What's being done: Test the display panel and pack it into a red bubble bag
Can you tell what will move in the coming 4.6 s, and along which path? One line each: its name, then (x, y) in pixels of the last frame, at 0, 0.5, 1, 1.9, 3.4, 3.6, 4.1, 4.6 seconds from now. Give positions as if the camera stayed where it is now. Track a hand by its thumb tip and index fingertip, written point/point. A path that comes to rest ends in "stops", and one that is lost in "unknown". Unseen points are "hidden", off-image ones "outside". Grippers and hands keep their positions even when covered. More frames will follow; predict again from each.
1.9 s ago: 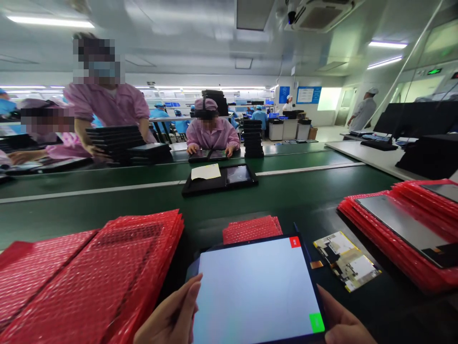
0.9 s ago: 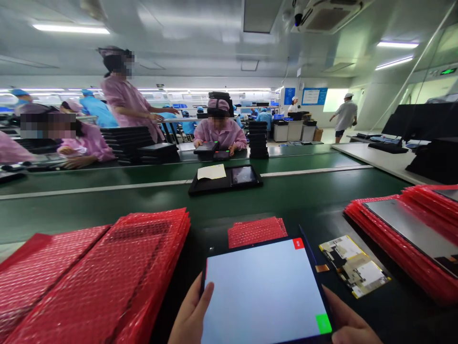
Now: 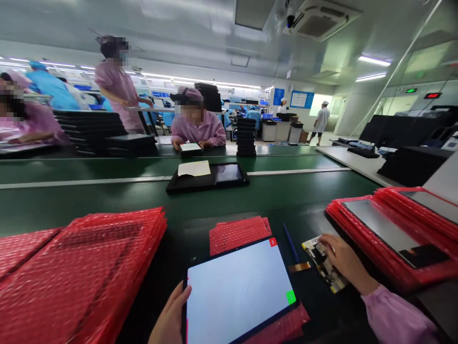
display panel with silver back: (240, 290) (244, 297) (257, 285) (251, 277) (253, 278) stops
blue pry tool: (291, 244) (291, 244) (291, 244) (291, 244) (267, 292) (264, 296) (267, 297) (301, 252)
left hand: (190, 287)/(188, 280) (197, 290)/(192, 279) (196, 293)/(191, 275) (215, 297)/(229, 273) (242, 253)/(242, 245) stops
right hand: (329, 245)/(319, 240) (331, 247)/(322, 239) (299, 284)/(292, 268) (262, 339)/(250, 308) (263, 278)/(267, 288) (254, 280)/(259, 298) (251, 289)/(265, 308) (283, 242)/(282, 239)

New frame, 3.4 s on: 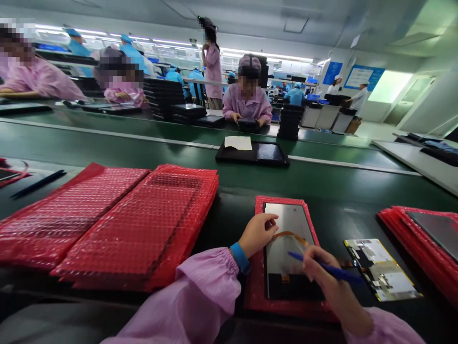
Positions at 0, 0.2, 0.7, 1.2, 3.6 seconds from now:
display panel with silver back: (291, 250) (292, 251) (291, 250) (294, 250) (319, 223)
red bubble bag: (72, 215) (72, 215) (72, 215) (72, 215) (250, 261)
blue pry tool: (326, 269) (315, 270) (315, 272) (356, 244) (354, 231)
left hand: (281, 227)/(280, 220) (279, 226)/(278, 220) (279, 226)/(279, 221) (278, 225)/(278, 220) (236, 247)/(205, 267)
right hand: (307, 254)/(307, 264) (296, 253)/(295, 269) (291, 258)/(300, 279) (329, 228)/(326, 226) (350, 277)/(344, 268)

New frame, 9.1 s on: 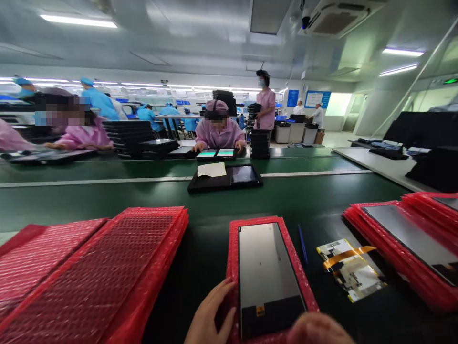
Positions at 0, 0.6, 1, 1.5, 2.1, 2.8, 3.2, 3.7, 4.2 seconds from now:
orange flex cable: (348, 254) (341, 260) (293, 283) (285, 277) (291, 267) (288, 262) (287, 265) stops
left hand: (230, 308)/(235, 286) (216, 298)/(213, 322) (219, 299)/(216, 325) (242, 299)/(242, 298) (263, 296)/(261, 303) (256, 343)/(268, 318) (260, 333)/(269, 326) (259, 334)/(267, 321) (259, 336)/(269, 313)

